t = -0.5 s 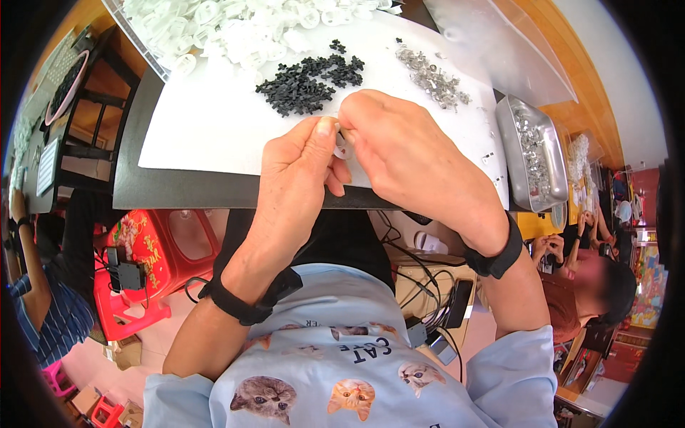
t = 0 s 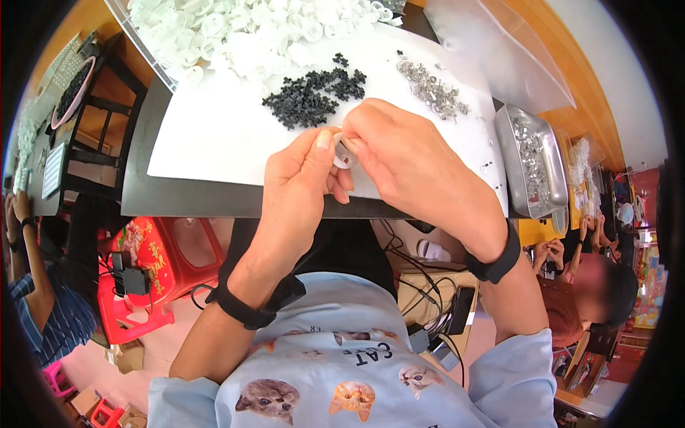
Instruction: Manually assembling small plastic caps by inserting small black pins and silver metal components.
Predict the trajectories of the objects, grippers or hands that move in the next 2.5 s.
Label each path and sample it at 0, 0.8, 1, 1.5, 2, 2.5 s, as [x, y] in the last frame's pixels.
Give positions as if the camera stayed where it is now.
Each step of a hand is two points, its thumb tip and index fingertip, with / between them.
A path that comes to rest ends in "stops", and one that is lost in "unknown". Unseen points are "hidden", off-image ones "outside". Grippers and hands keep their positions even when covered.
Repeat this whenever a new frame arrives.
small white plastic cap: [342, 155] [338, 153] [334, 152] [335, 151] [326, 150] [329, 153]
left hand: [324, 131]/[354, 141] [319, 140]/[348, 138] [318, 139]/[344, 137] [317, 140]/[343, 137] [303, 136]/[336, 133] [307, 140]/[334, 135]
right hand: [358, 145]/[358, 139] [346, 144]/[351, 157] [342, 146]/[350, 159] [342, 148]/[351, 157] [338, 133]/[344, 150] [333, 134]/[341, 148]

